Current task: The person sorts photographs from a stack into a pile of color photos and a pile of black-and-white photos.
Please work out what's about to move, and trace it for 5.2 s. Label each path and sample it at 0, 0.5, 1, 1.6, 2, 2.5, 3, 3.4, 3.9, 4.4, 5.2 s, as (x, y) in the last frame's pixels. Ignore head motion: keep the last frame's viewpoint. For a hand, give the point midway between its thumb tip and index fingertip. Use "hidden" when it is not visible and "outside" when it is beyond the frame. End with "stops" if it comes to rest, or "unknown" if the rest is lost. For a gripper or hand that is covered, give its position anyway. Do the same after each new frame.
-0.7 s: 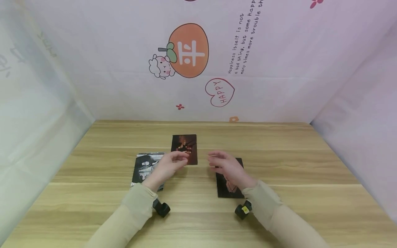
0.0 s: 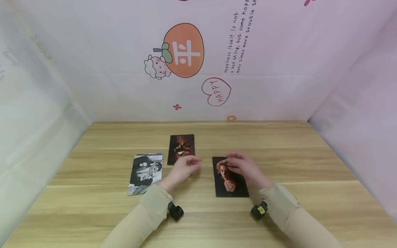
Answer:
color portrait photo of a red-haired woman: (230, 176) (230, 176) (230, 176) (230, 176) (231, 176) (229, 176) (222, 171) (215, 163) (200, 156) (187, 145) (182, 147)
left hand: (205, 163) (210, 168) (215, 171) (216, 170) (216, 170) (218, 172) (211, 165) (203, 159) (188, 153) (175, 143) (173, 147)
right hand: (231, 158) (243, 161) (247, 165) (247, 165) (248, 165) (244, 166) (240, 162) (234, 158) (217, 149) (204, 138) (200, 144)

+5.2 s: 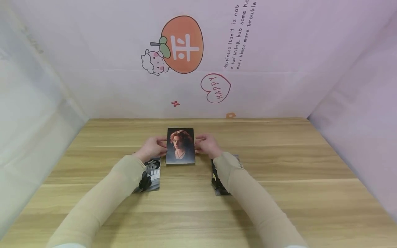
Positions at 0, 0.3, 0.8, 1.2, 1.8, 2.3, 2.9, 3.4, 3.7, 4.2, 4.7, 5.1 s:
black-and-white photo of an indoor scene: (219, 181) (219, 181) (219, 181) (219, 181) (219, 181) (219, 181) (219, 181) (219, 181) (219, 181) (237, 175) (237, 173) (233, 170)
left hand: (171, 145) (171, 145) (169, 147) (169, 145) (178, 147) (192, 150) (207, 158) (215, 166) (218, 169) (217, 170) (216, 166) (218, 163)
right hand: (199, 142) (200, 142) (199, 142) (199, 142) (204, 143) (217, 148) (234, 153) (247, 159) (248, 164) (248, 165) (248, 162) (248, 158)

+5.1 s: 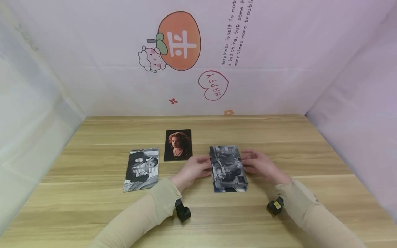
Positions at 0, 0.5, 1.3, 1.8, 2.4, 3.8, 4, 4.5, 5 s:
black-and-white photo of an indoor scene: (228, 167) (224, 162) (204, 157) (188, 156) (165, 159) (143, 166) (142, 168) stops
left hand: (216, 161) (214, 158) (194, 153) (178, 152) (153, 157) (130, 167) stops
right hand: (246, 156) (243, 153) (225, 147) (210, 145) (184, 147) (161, 156) stops

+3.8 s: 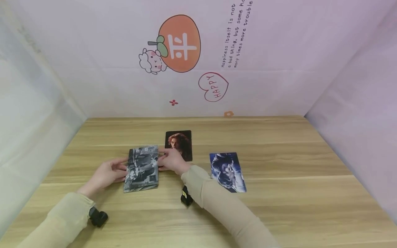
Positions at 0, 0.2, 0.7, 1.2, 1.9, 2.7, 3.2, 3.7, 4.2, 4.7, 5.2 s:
left hand: (130, 168) (132, 168) (131, 170) (131, 169) (156, 161) (194, 164) (202, 164) (207, 167) (214, 167) stops
right hand: (161, 157) (161, 158) (161, 159) (161, 158) (184, 154) (219, 159) (238, 159) (246, 161) stops

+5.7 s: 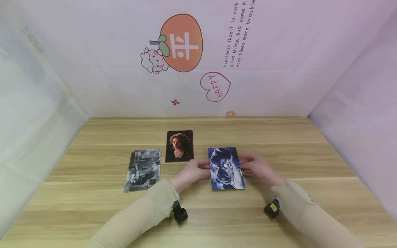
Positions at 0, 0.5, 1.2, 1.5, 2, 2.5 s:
blue and white color photo: (226, 168) (215, 161) (191, 147) (182, 145) stops
left hand: (215, 168) (205, 160) (181, 147) (173, 145) stops
right hand: (242, 162) (233, 156) (210, 141) (201, 140) (197, 141) (196, 142)

